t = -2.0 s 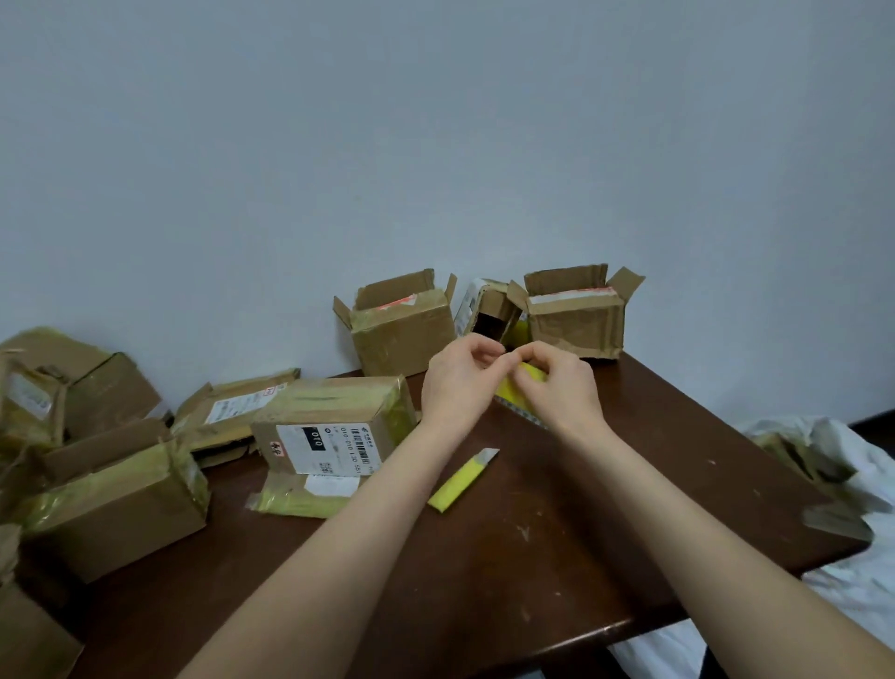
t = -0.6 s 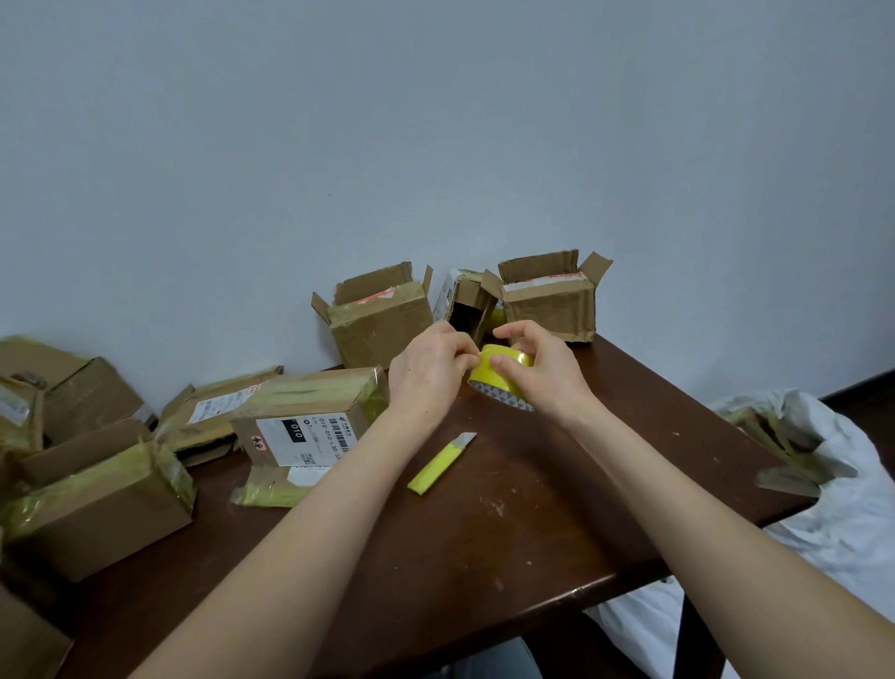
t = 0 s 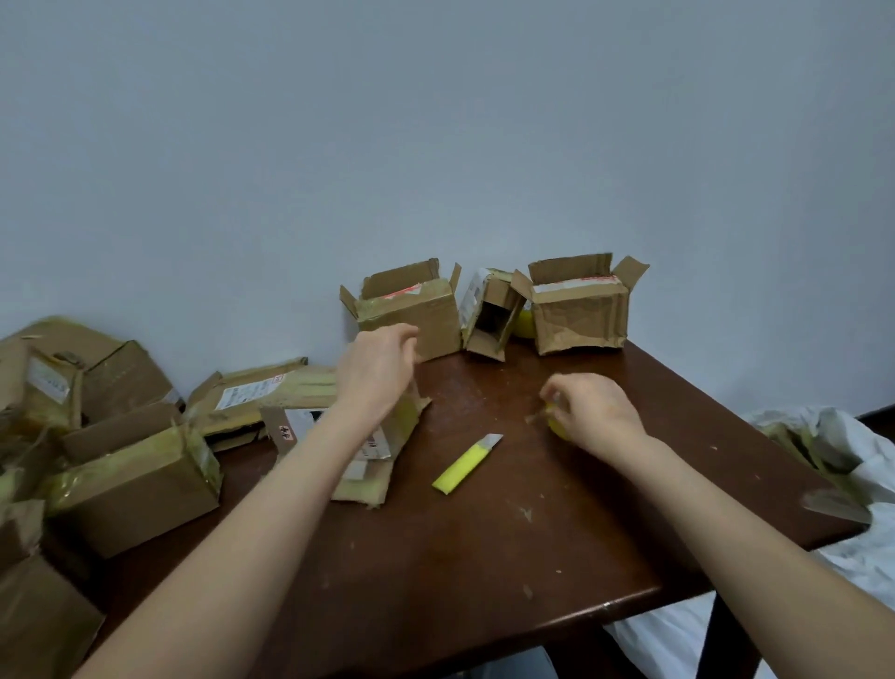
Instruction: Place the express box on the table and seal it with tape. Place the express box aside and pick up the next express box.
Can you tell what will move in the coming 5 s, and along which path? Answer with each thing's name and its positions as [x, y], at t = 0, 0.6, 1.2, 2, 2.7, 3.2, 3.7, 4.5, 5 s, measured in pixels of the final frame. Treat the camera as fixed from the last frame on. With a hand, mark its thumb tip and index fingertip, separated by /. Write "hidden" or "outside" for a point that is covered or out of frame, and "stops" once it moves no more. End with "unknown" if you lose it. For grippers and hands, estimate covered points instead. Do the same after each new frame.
yellow tape roll: [562, 419] [592, 409] stops
cardboard box with black logo and white label: [340, 427] [334, 429] [322, 433] [403, 347] stops
cardboard box with orange tape and red-stamped label: [245, 400] [245, 400] [245, 400] [245, 400] [241, 394] [249, 313] [305, 390] [296, 452] [316, 449]
left hand: [408, 330]/[413, 322] [334, 382]/[298, 381] [289, 390]/[284, 416] [370, 362]/[363, 345] [246, 379]/[243, 350] [189, 319]/[145, 305] [267, 386]/[193, 361] [225, 457]/[220, 412] [225, 398]/[169, 360]
right hand: [545, 401]/[540, 387] [360, 391]/[399, 362] [343, 378]/[386, 389] [442, 339]/[463, 311] [275, 383]/[309, 383] [295, 332]/[306, 319] [338, 426]/[321, 364] [323, 435]/[329, 339] [315, 401]/[356, 336]

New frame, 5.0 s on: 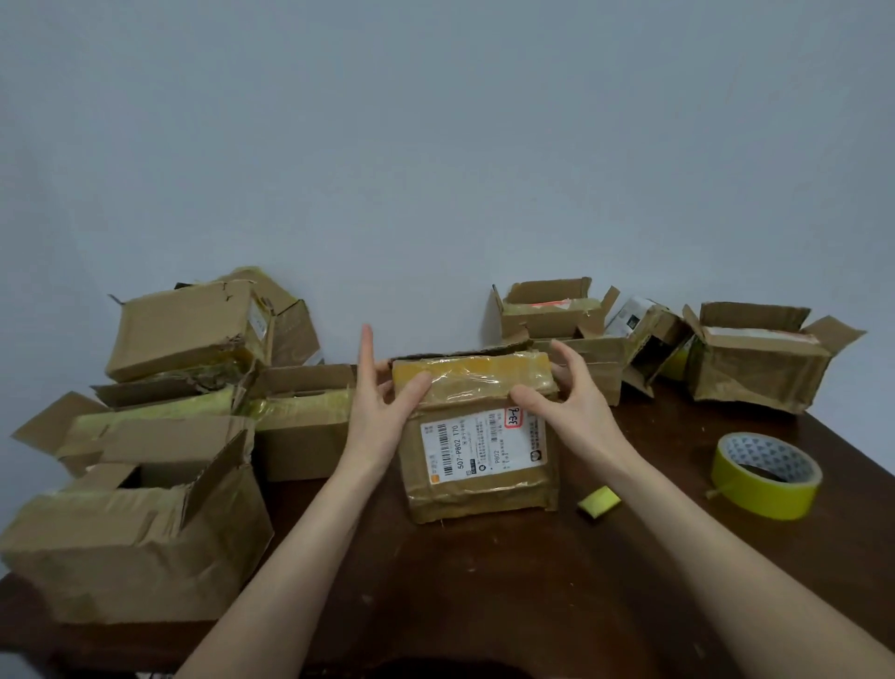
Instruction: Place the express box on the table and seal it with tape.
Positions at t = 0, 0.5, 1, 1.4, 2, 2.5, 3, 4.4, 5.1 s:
yellow tape roll: [765, 475] [765, 475] [765, 475] [765, 475] [765, 475] [765, 475] [765, 475] [503, 370] [516, 375]
cardboard box with orange tape and red-stamped label: [475, 437] [494, 438] [497, 432] [519, 437] [496, 442] [506, 446] stops
left hand: [434, 371]/[384, 325] [442, 371]/[450, 349] [450, 362]/[449, 341] [459, 390]/[469, 364] [439, 392]/[440, 371] [504, 430]/[500, 375] [525, 437]/[533, 386] [459, 348]/[461, 371] [413, 369]/[417, 385]
right hand: [507, 393]/[541, 339] [515, 396]/[525, 356] [517, 389]/[525, 355] [538, 399]/[550, 364] [513, 415]/[516, 381] [519, 435]/[526, 395] [534, 448]/[535, 393] [501, 370]/[508, 336] [492, 350]/[509, 337]

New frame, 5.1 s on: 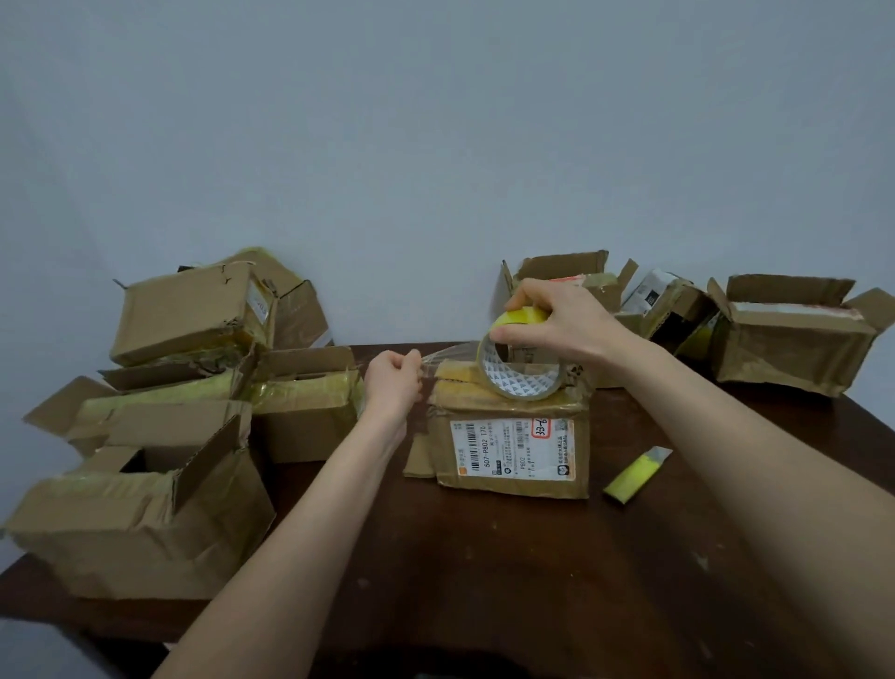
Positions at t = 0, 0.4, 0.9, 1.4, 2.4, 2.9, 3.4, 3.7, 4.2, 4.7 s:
yellow tape roll: [522, 356] [513, 360] [516, 362] [532, 355] [589, 352] [541, 352] [596, 406] [588, 416] [599, 419] [631, 451]
cardboard box with orange tape and red-stamped label: [509, 435] [509, 435] [509, 435] [534, 443] [514, 432] [476, 427] [480, 427] [476, 426] [476, 419] [475, 416]
left hand: [412, 351]/[416, 368] [435, 382]/[440, 405] [408, 398]/[415, 388] [518, 400]/[496, 347] [485, 421]/[481, 357] [502, 412]/[483, 347] [502, 420]/[491, 365] [533, 422]/[493, 359] [551, 419]/[542, 367] [543, 417]/[544, 376]
right hand: [489, 332]/[509, 317] [474, 340]/[492, 319] [479, 335]/[496, 316] [518, 337]/[530, 308] [587, 321]/[582, 317] [540, 325]/[546, 310] [579, 380]/[576, 360] [578, 395]/[576, 364] [593, 407]/[595, 371] [600, 436]/[599, 396]

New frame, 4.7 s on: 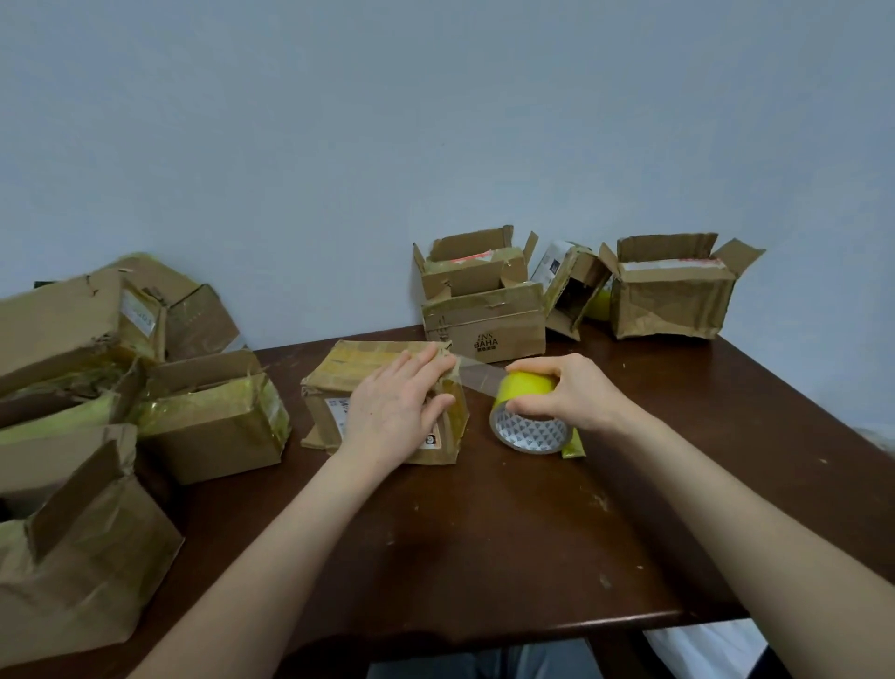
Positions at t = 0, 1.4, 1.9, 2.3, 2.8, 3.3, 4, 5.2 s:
yellow tape roll: [530, 413] [521, 418] [521, 418] [518, 414] [526, 405] [532, 408] [518, 408] [610, 388]
yellow utility knife: [573, 442] [559, 348] [480, 327] [454, 334] [440, 352] [448, 353] [459, 381] [521, 463]
left hand: [451, 393]/[450, 353] [449, 322]/[452, 306] [467, 332]/[472, 325] [444, 335]/[439, 343] [433, 357]/[427, 363] [443, 355]/[441, 354] [457, 378]/[452, 368] [590, 345]/[582, 316]
right hand: [506, 403]/[504, 365] [567, 355]/[568, 370] [467, 343]/[475, 348] [496, 377]/[507, 370] [501, 381]/[496, 370] [497, 369]/[498, 374] [506, 365]/[499, 375] [592, 336]/[594, 348]

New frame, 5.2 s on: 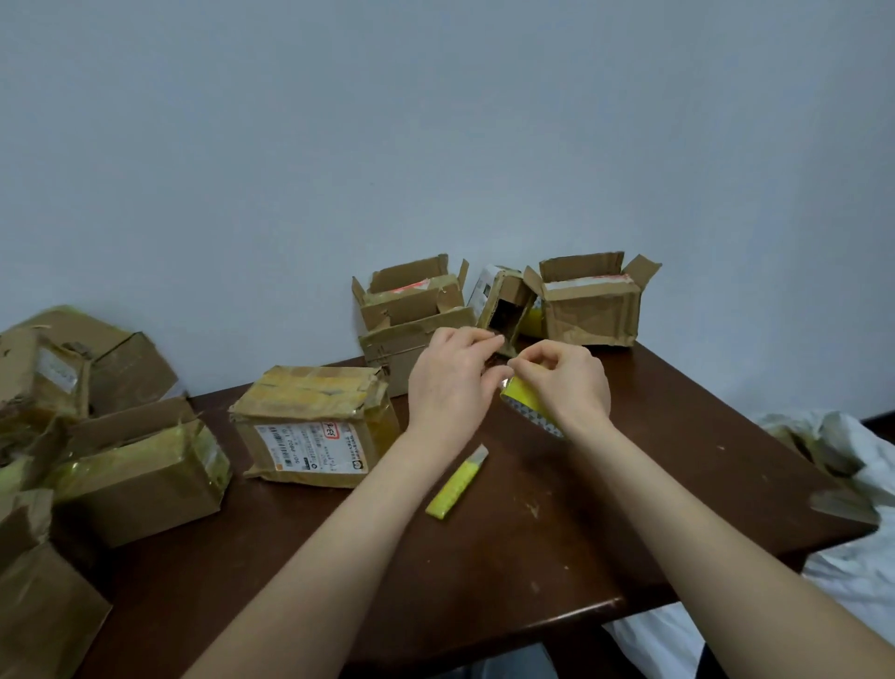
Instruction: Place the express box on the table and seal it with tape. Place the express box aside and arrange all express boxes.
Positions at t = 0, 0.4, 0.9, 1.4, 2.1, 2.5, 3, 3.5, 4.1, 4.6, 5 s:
yellow tape roll: [533, 402] [533, 400] [572, 389] [589, 408] [602, 392] stops
yellow utility knife: [457, 482] [457, 482] [457, 482] [555, 435] [545, 436] stops
cardboard box with orange tape and red-stamped label: [316, 426] [316, 426] [316, 426] [316, 426] [311, 431] [317, 432] [302, 380] [326, 429] [333, 427] [337, 426] [272, 332]
left hand: [508, 363]/[500, 337] [515, 354]/[512, 359] [496, 399]/[463, 377] [553, 421]/[536, 407] [287, 379]/[279, 401] [271, 391]/[276, 411] [239, 363]/[227, 342] [246, 447]/[223, 438] [288, 427]/[308, 405] [278, 433]/[308, 406] [202, 329]/[227, 324]
right hand: [512, 354]/[515, 365] [521, 356]/[538, 336] [562, 373]/[560, 359] [581, 343]/[565, 336] [327, 383]/[382, 358] [342, 379]/[367, 391] [370, 362]/[385, 360] [409, 369]/[409, 359] [333, 362]/[390, 370] [398, 361]/[395, 370] [354, 288]/[349, 293]

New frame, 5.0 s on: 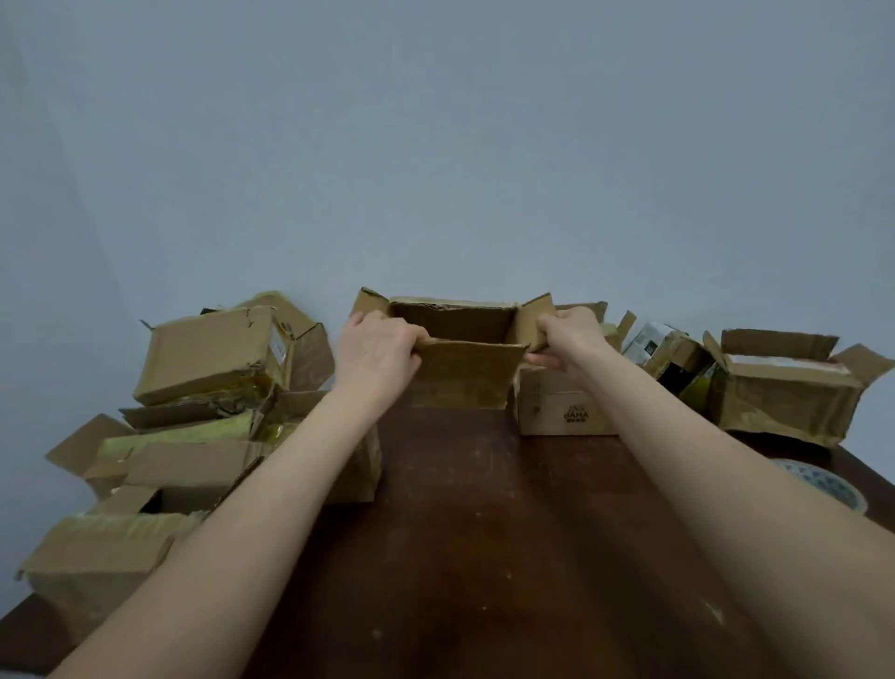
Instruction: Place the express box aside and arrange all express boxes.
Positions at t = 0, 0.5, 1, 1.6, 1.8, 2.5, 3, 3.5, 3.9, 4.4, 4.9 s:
cardboard box with black logo and white label: [569, 399] [569, 399] [569, 399] [569, 399] [569, 399] [569, 399] [579, 388] [579, 400] [546, 395] [543, 388] [552, 379]
cardboard box with orange tape and red-stamped label: [456, 350] [438, 356] stops
open cardboard box with red-marked flap: [587, 322] [587, 322] [554, 330] [569, 330] [568, 330] [555, 329] stops
left hand: [415, 337]/[431, 337] [419, 339]/[431, 335] [530, 314]/[535, 304] [566, 337]/[553, 320] [551, 336]/[568, 329] [534, 331]/[559, 318] [558, 339]/[554, 342] [552, 387]/[536, 384] [475, 370]/[465, 366] [473, 350]/[489, 364] [661, 350]/[646, 328]
right hand: [542, 325]/[535, 328] [560, 315]/[559, 300] [570, 312]/[561, 304] [631, 319]/[629, 312] [621, 301]/[626, 322] [610, 304]/[611, 317] [581, 322]/[601, 343] [592, 383]/[618, 378] [619, 371]/[617, 379] [610, 332]/[609, 356] [718, 312]/[719, 289]

